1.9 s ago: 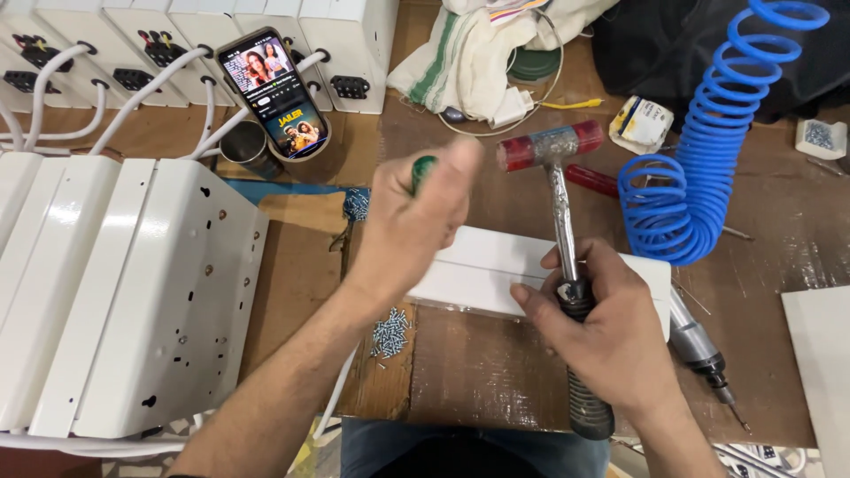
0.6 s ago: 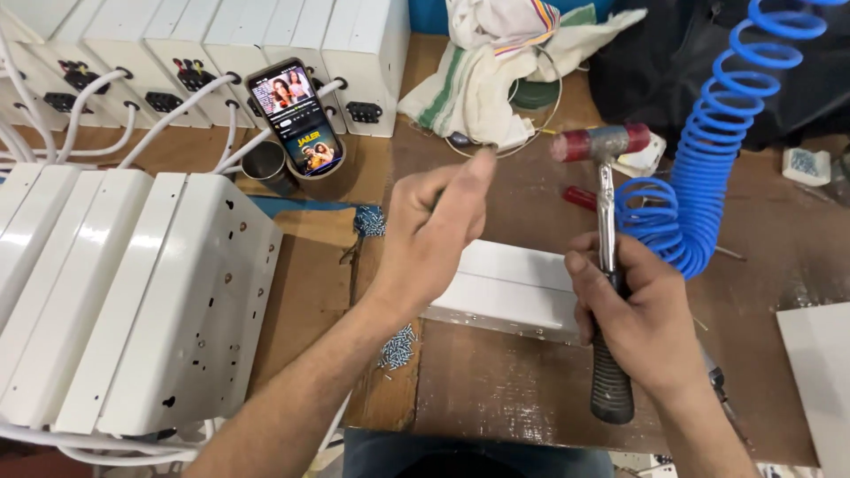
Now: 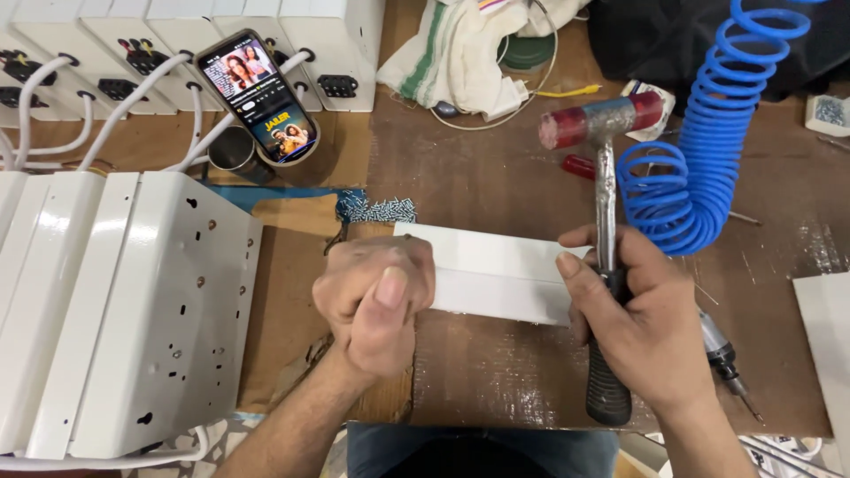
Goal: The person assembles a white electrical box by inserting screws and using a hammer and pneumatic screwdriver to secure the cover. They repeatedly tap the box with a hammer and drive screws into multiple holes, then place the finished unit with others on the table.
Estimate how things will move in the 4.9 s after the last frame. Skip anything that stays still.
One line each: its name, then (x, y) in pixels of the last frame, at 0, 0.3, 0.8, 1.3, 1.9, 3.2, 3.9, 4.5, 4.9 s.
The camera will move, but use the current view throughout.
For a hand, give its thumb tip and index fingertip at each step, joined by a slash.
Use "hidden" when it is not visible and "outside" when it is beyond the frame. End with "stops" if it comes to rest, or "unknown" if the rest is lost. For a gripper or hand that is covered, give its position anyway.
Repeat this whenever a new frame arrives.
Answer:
red-tipped mallet: (607, 255) (609, 254) (610, 255) (609, 253) (618, 259) (751, 349) stops
silver pneumatic screwdriver: (709, 335) (709, 335) (709, 335) (709, 335) (709, 335) (702, 319) (700, 298) (695, 247) (711, 216)
blue coiled air hose: (711, 143) (711, 143) (711, 143) (711, 143) (711, 143) (698, 151) (662, 141) (577, 117) (647, 98)
left hand: (397, 274)/(400, 306) (398, 303)/(407, 321) (407, 282)/(409, 312) (409, 334)/(408, 346) (262, 216)/(285, 259) (364, 342)/(362, 335) (379, 350)/(384, 341) (379, 346)/(382, 337) (417, 349)/(416, 336)
right hand: (567, 266)/(567, 247) (568, 266)/(568, 247) (569, 266)/(571, 247) (569, 262)/(572, 242) (576, 266)/(579, 247) (682, 311)/(703, 301) unknown

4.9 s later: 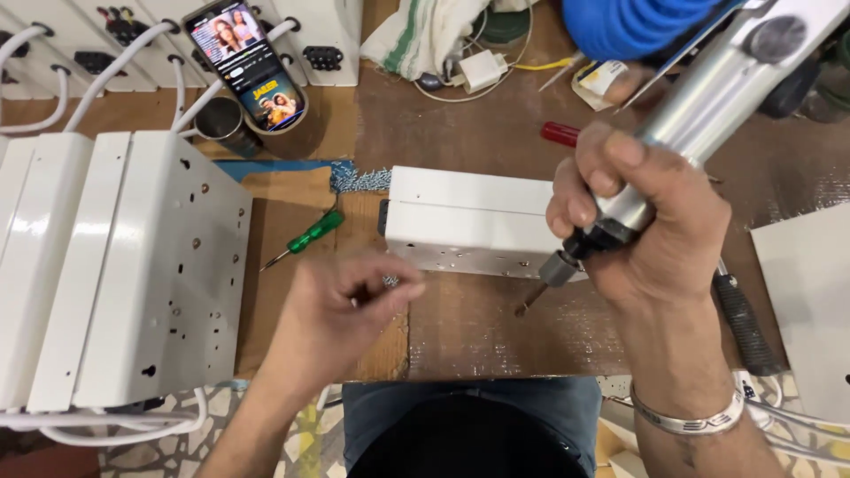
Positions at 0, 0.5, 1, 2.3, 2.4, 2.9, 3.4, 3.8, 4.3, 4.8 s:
silver pneumatic screwdriver: (680, 135) (660, 108) (647, 97) (598, 103) (572, 84) (471, 58) (506, 60) (617, 70) (600, 62) (600, 57)
blue coiled air hose: (624, 24) (600, 2) outside (578, 3) (580, 10) hidden hidden hidden hidden (520, 11)
white metal box with cable: (505, 223) (505, 223) (505, 223) (505, 223) (505, 223) (520, 236) (546, 233) (599, 239) (597, 236) (597, 232)
small metal screw: hidden (451, 241) (444, 245) (436, 236) (434, 219) (425, 201) (454, 193) (515, 191) (510, 192) (508, 189)
left hand: (414, 293)/(413, 282) (436, 242)/(448, 234) (428, 249)/(439, 237) (445, 247)/(440, 223) (438, 227)/(412, 186) (441, 207)/(391, 159) (475, 198)/(460, 188) (532, 200)/(518, 190) (523, 198)/(510, 188) (520, 193)/(512, 185)
right hand: (628, 147)/(616, 129) (587, 88)/(621, 38) (574, 79)/(605, 38) (509, 95)/(550, 43) (486, 77)/(521, 30) (413, 68)/(423, 53) (435, 78)/(447, 36) (546, 82)/(555, 37) (529, 88)/(543, 53) (526, 92)/(539, 55)

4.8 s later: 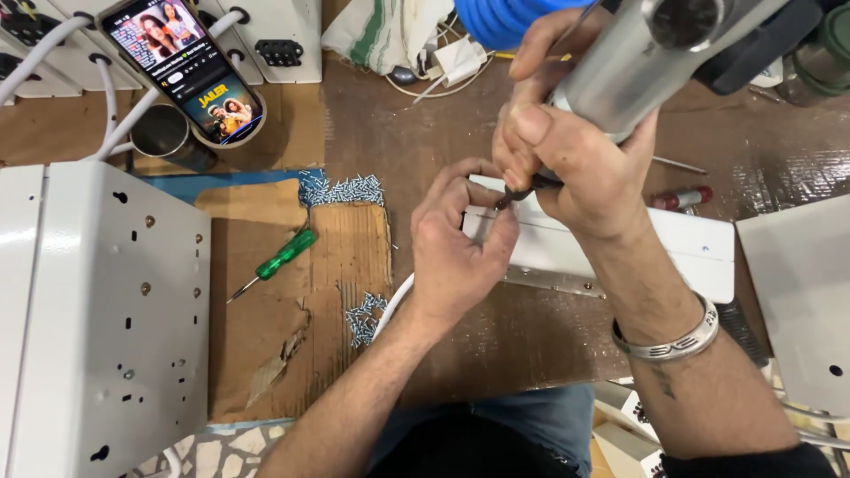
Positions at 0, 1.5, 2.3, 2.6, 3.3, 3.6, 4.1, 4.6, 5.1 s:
silver pneumatic screwdriver: (616, 82) (611, 91) (599, 92) (599, 89) outside (743, 249) (672, 258) (704, 292) (704, 292)
blue coiled air hose: (511, 19) (542, 17) (511, 13) (519, 20) outside (636, 89) (703, 76) (731, 122) (731, 122)
white metal box with cable: (591, 247) (592, 241) (593, 240) (595, 239) (583, 262) (582, 285) (577, 303) (505, 309) (530, 321)
left hand: (509, 212)/(500, 204) (512, 211)/(502, 196) (514, 211)/(501, 198) (512, 211)/(502, 196) (501, 224)/(492, 218) (496, 257)/(483, 249) (492, 297)/(456, 251) (395, 287)/(370, 227) (437, 340)/(394, 274)
right hand: (522, 116)/(534, 70) (518, 125)/(531, 88) (508, 128)/(523, 90) (507, 130)/(520, 89) (770, 115)/(775, 78) (710, 260)/(746, 254) (685, 283)/(707, 246) (717, 319)/(658, 294) (683, 350)/(647, 331)

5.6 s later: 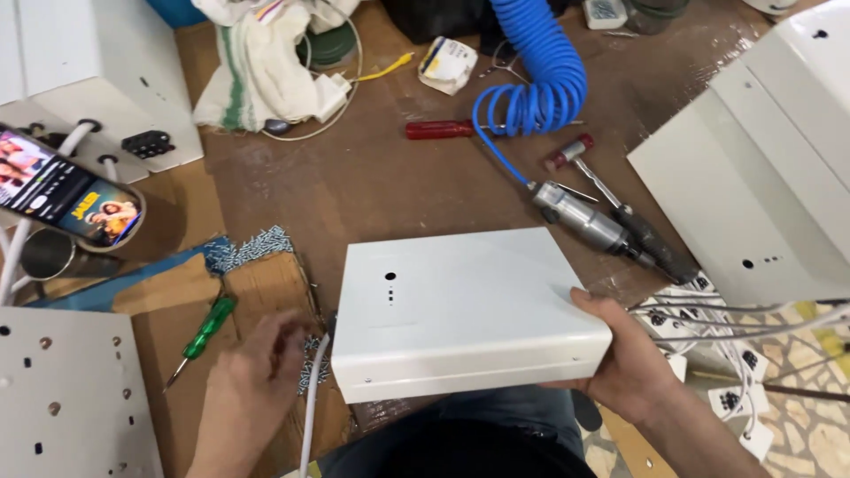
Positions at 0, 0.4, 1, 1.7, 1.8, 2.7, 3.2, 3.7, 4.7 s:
white metal box with cable: (465, 312) (462, 309) (462, 304) (458, 295) (451, 285) (476, 280) (483, 283) (491, 293) (694, 178)
left hand: (300, 336)/(302, 312) (324, 339)/(315, 324) (293, 369)/(306, 385) (326, 340)/(334, 334) (320, 344)/(323, 327) (359, 358)/(344, 336) (409, 385)/(377, 343) (375, 395)/(392, 371) (680, 291)/(579, 210)
right hand: (582, 288)/(552, 300) (578, 280)/(555, 299) (575, 287)/(549, 298) (558, 304)/(537, 312) (557, 307)/(541, 313) (618, 245)/(563, 255) (538, 298)/(517, 293) (537, 315)/(511, 306) (805, 354)/(742, 264)

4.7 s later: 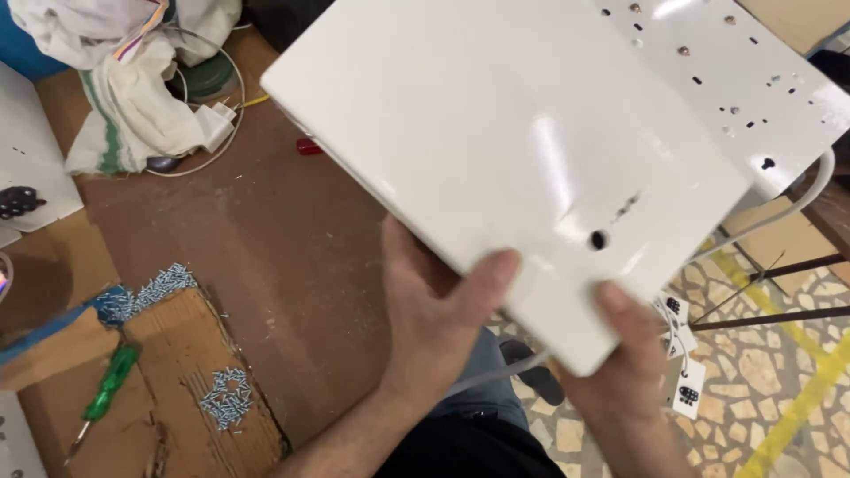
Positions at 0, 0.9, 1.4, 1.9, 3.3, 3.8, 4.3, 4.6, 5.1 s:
white metal box with cable: (13, 438) (13, 438) (13, 438) (13, 438) (13, 438) (13, 438) (13, 438) outside outside
left hand: (496, 247)/(435, 197) (240, 316)/(275, 288) (236, 306)/(264, 286) (229, 320)/(256, 298) (255, 345)/(276, 321) (289, 354)/(296, 332) outside outside outside

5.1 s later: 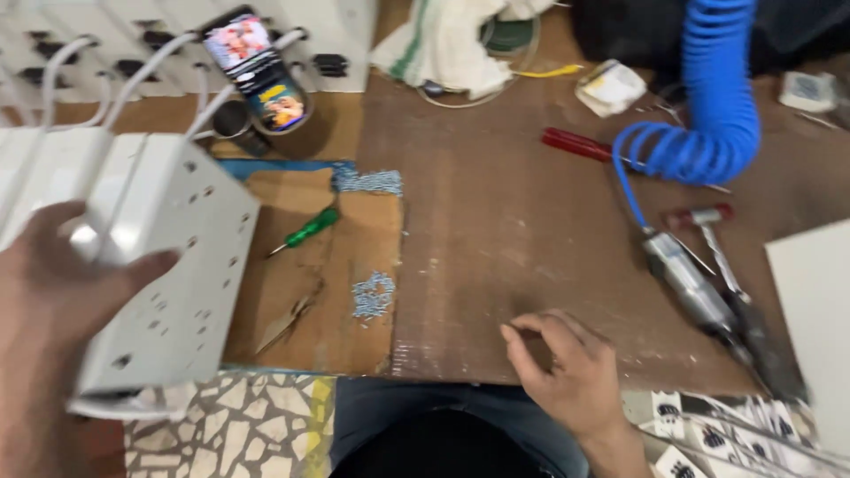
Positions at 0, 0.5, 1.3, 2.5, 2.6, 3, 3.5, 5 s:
white metal box with cable: (153, 266) (334, 279) (480, 287) (463, 279) (464, 279) (436, 298) (417, 292) (546, 213)
left hand: (178, 266)/(86, 220) (319, 341)/(285, 196) (418, 334)/(397, 239) (156, 365)/(160, 355) (155, 367)/(160, 357) outside outside (428, 221)/(433, 163)
right hand: (515, 328)/(527, 319) (548, 321)/(560, 295) (554, 264)/(554, 239) (537, 257)/(526, 240) (538, 256)/(527, 239) (524, 263)/(511, 235) (517, 245)/(509, 219) (682, 214)/(675, 195)

